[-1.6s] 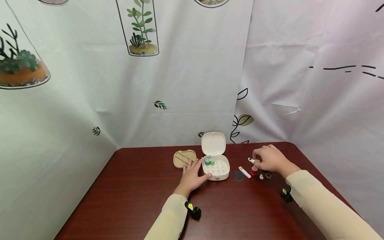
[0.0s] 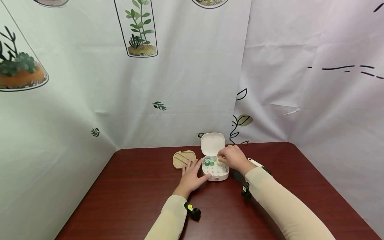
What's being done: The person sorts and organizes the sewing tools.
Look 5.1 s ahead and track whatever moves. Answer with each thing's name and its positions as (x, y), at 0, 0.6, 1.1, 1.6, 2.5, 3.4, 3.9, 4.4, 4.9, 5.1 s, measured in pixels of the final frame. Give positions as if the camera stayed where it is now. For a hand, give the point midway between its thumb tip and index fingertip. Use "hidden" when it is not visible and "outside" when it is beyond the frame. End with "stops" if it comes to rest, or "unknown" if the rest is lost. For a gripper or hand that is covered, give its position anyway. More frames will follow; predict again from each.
red thread spool: (253, 170) (253, 170) (253, 170) (253, 170) (253, 170) (253, 171) (253, 171) (249, 166) (239, 159) (236, 158)
right hand: (216, 160) (214, 162) (213, 163) (214, 163) (229, 155) (251, 167) (252, 171) (249, 166) (237, 159) (234, 157)

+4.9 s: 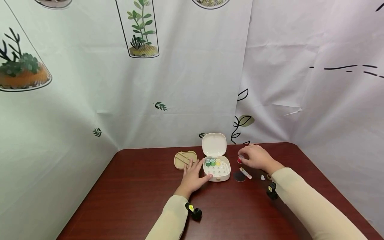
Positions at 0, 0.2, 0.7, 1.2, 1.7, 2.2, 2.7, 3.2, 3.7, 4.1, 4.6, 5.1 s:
red thread spool: (240, 159) (237, 159) (228, 157) (223, 161) stops
right hand: (239, 159) (236, 157) (226, 158) (221, 163) (220, 163) (220, 164) (219, 163) (220, 157) (224, 160) (222, 167) (219, 169) (219, 169)

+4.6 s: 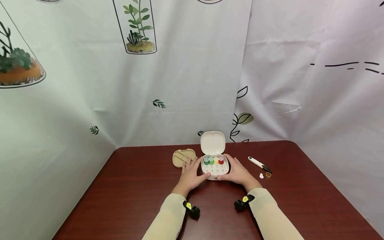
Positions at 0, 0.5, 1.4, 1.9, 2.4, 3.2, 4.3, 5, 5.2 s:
beige divider tray: (184, 157) (184, 157) (184, 159) (183, 159) (190, 158) (200, 161) (211, 164) (217, 165) (217, 164)
left hand: (204, 167) (194, 160) (185, 165) (183, 164) (189, 163) (200, 165) (211, 168) (219, 170) (219, 170)

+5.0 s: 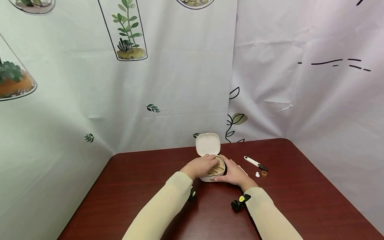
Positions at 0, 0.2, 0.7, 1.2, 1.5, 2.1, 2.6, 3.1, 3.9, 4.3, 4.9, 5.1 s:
white and black thread snips: (256, 163) (256, 163) (256, 163) (256, 163) (256, 163) (256, 163) (256, 163) (256, 163) (256, 162) (246, 159) (232, 158) (227, 159)
left hand: (215, 171) (215, 171) (213, 172) (210, 167) (205, 164) (201, 169) stops

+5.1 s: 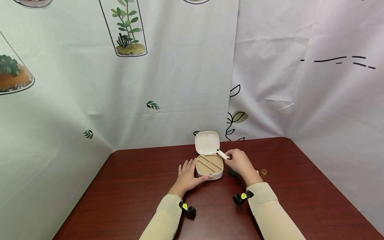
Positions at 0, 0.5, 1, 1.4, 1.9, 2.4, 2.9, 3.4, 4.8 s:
white and black thread snips: (226, 157) (216, 161) (211, 164) stops
white and pink needle case: (242, 169) (242, 169) (242, 169) (242, 169) (242, 169) (242, 169) (242, 169) (241, 168) (211, 159)
right hand: (224, 161) (214, 164) (210, 167) (208, 167) (206, 166) (214, 158) (237, 160) (238, 170) (212, 162)

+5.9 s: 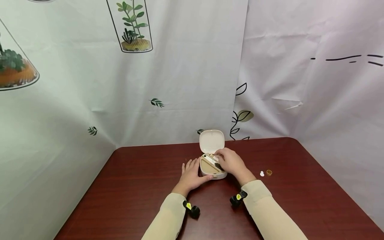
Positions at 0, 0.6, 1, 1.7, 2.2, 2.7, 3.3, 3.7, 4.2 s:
gold thimble ring: (269, 173) (269, 173) (269, 173) (269, 170) (253, 161) (237, 158) (227, 161) stops
right hand: (215, 157) (254, 156) (267, 172) (267, 173) (251, 164) (235, 160) (224, 163) (223, 165) (223, 166)

